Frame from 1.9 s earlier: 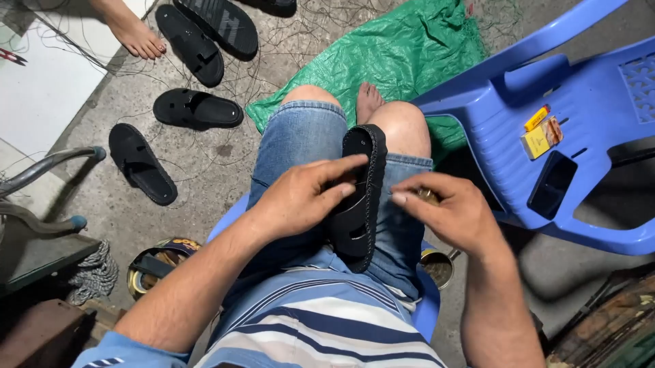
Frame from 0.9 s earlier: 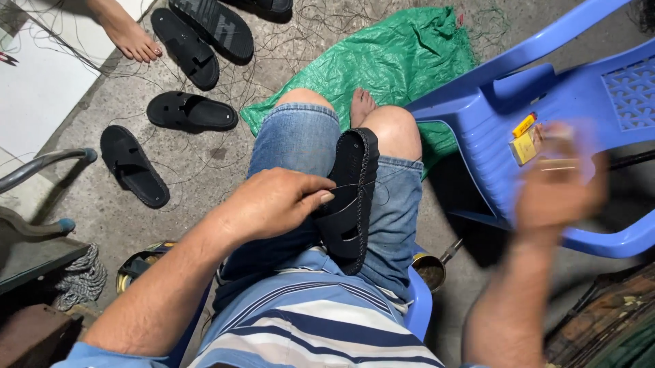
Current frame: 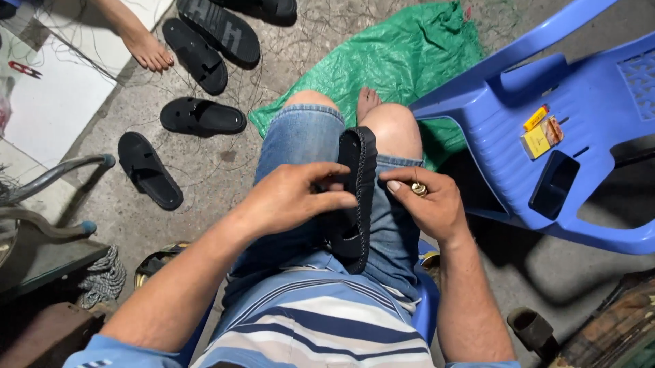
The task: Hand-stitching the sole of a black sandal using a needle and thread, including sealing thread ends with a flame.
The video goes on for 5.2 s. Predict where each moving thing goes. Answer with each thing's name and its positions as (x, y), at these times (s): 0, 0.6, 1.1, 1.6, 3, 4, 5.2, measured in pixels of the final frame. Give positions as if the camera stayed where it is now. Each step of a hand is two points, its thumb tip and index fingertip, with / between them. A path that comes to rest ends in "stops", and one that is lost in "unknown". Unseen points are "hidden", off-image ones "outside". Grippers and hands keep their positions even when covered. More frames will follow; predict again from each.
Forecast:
black sandal: (355, 199) (355, 200) (347, 203) (355, 204) (358, 200) (355, 190) (379, 195)
wooden-handled stitching awl: (419, 188) (420, 198) (400, 190) (399, 189) hidden (417, 213) (440, 212)
left hand: (352, 203)/(348, 171) (367, 210)/(376, 179) (212, 132)/(223, 119) (358, 192)/(360, 186) (360, 174)/(368, 163) (378, 220)/(377, 201) (411, 234)/(407, 213)
right hand: (388, 181)/(382, 170) (391, 197)/(386, 192) (395, 197)/(379, 179) (397, 199)/(377, 184) (384, 189)/(370, 176) (427, 185)/(436, 156) (458, 184)/(450, 163)

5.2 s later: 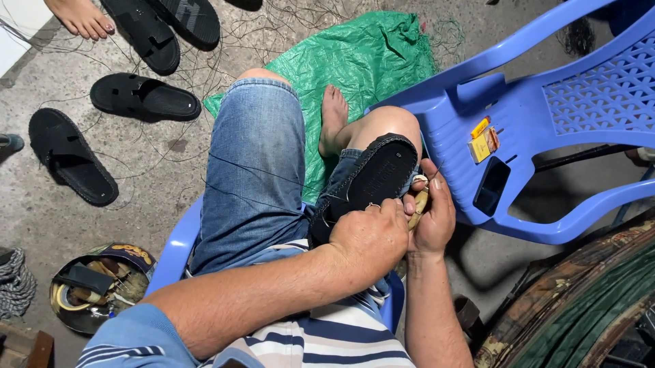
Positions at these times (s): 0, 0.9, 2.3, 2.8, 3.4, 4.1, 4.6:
black sandal: (365, 190) (367, 190) (361, 185) (363, 186) (367, 186) (358, 192) (331, 195)
wooden-handled stitching awl: (418, 208) (420, 207) (411, 205) (417, 207) (418, 205) (407, 206) (381, 200)
left hand: (396, 228)/(392, 208) (400, 230)/(395, 211) (370, 213)/(397, 195) (391, 220)/(401, 199) (394, 217)/(400, 198) (383, 207)/(392, 197) (336, 196)/(334, 158)
right hand: (435, 181)/(427, 162) (436, 182)/(429, 161) (427, 178)/(419, 160) (435, 180)/(426, 162) (437, 179)/(428, 161) (422, 181)/(415, 162) (387, 179)/(381, 160)

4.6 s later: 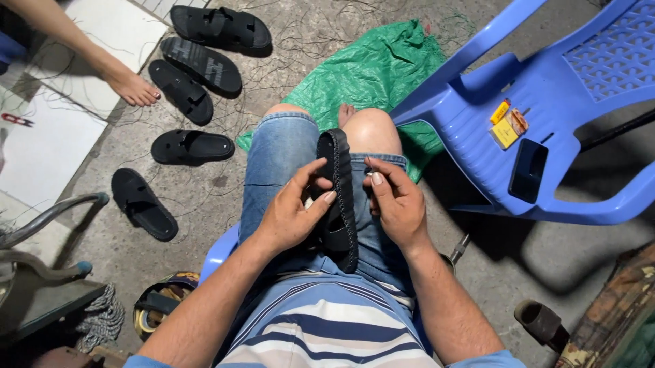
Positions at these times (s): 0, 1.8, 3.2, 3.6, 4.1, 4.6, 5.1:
black sandal: (337, 200) (332, 205) (317, 201) (313, 199) stops
wooden-handled stitching awl: (375, 196) (603, 231) hidden hidden hidden (333, 177) hidden
left hand: (332, 198)/(325, 164) (109, 177)/(69, 172) (303, 189)/(303, 188) (280, 194)/(269, 145) (315, 194)/(305, 157) (311, 192)/(302, 157) (315, 190)/(308, 153)
right hand: (376, 175)/(369, 159) outside/(633, 196) (359, 194)/(349, 173) (365, 189)/(354, 170) (348, 181)/(339, 167) (335, 181)/(325, 169) (346, 180)/(333, 169)

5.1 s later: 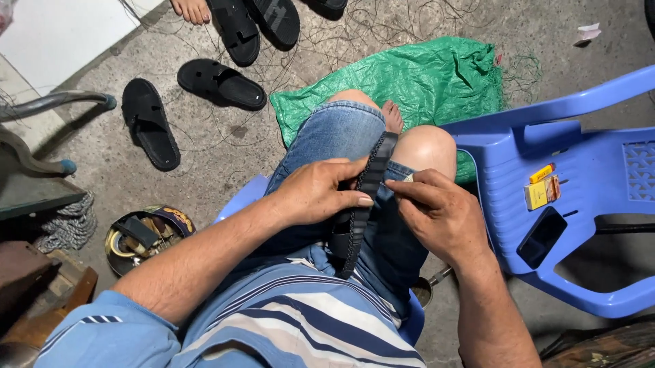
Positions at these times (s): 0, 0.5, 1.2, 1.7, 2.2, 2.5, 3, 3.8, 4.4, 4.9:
left hand: (371, 201)/(371, 157) (365, 199)/(368, 155) (365, 196)/(369, 155) (366, 198)/(369, 156) (361, 195)/(367, 169) (362, 194)/(368, 172) (360, 195)/(366, 176) (353, 190)/(358, 174) (357, 189)/(361, 174) (339, 181)/(346, 173)
right hand: (400, 199)/(391, 184) (389, 191)/(380, 176) (388, 187)/(382, 177) (385, 188)/(381, 177) (389, 190)/(388, 176) (393, 194)/(391, 176) (392, 198)/(388, 178) (381, 187)/(382, 180) (379, 181)/(384, 173) (392, 189)/(396, 185)

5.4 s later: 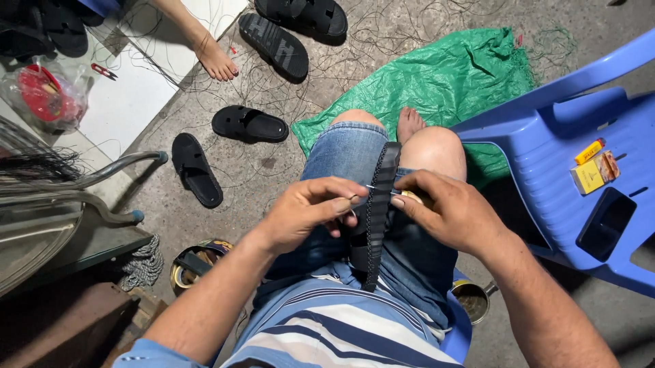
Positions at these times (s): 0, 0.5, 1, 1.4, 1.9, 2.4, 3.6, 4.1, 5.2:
black sandal: (376, 216) (375, 217) (373, 218) (373, 221) (372, 226) (372, 227) (368, 222) (373, 222) (386, 228)
wooden-handled stitching awl: (409, 196) (401, 199) (395, 200) hidden hidden hidden hidden hidden (451, 217)
left hand: (350, 204)/(358, 199) (360, 194)/(356, 173) (359, 203)/(367, 185) (343, 204)/(396, 180) (345, 206)/(396, 182) (342, 207)/(394, 185) (349, 204)/(389, 184) (354, 212)/(396, 176) (401, 195)/(403, 189)
right hand: (397, 201)/(396, 185) (394, 208)/(393, 182) (391, 205)/(389, 183) (397, 213)/(391, 194) (399, 215)/(388, 189) (405, 218)/(388, 192) (428, 226)/(399, 198) (420, 225)/(415, 190) (429, 208)/(435, 188)

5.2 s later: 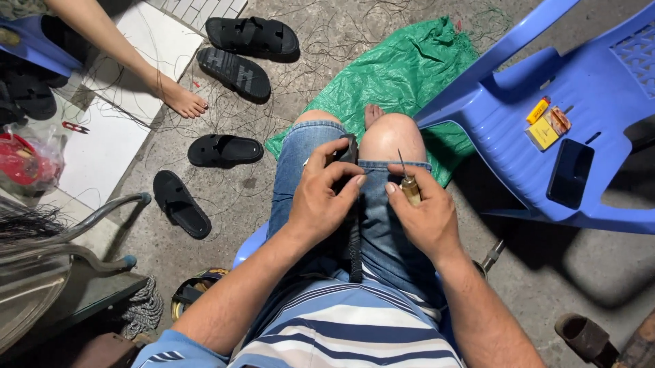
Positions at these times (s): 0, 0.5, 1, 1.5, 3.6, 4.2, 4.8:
black sandal: (353, 211) (352, 209) (348, 210) (348, 213) (349, 171) (383, 224) (369, 179)
wooden-handled stitching awl: (410, 188) (391, 170) (395, 196) hidden hidden (436, 251) (407, 241)
left hand: (360, 177)/(361, 171) (356, 177)/(359, 168) (352, 175)/(353, 169) (352, 183)/(354, 172) (344, 210)/(331, 144) (357, 246)/(392, 237) (357, 230)/(351, 195)
right hand: (388, 184)/(391, 164) (364, 170)/(370, 155) (385, 190)/(386, 157) (373, 184)/(374, 149) (542, 186)/(530, 178) (420, 250)/(399, 229) (380, 242)/(396, 202)

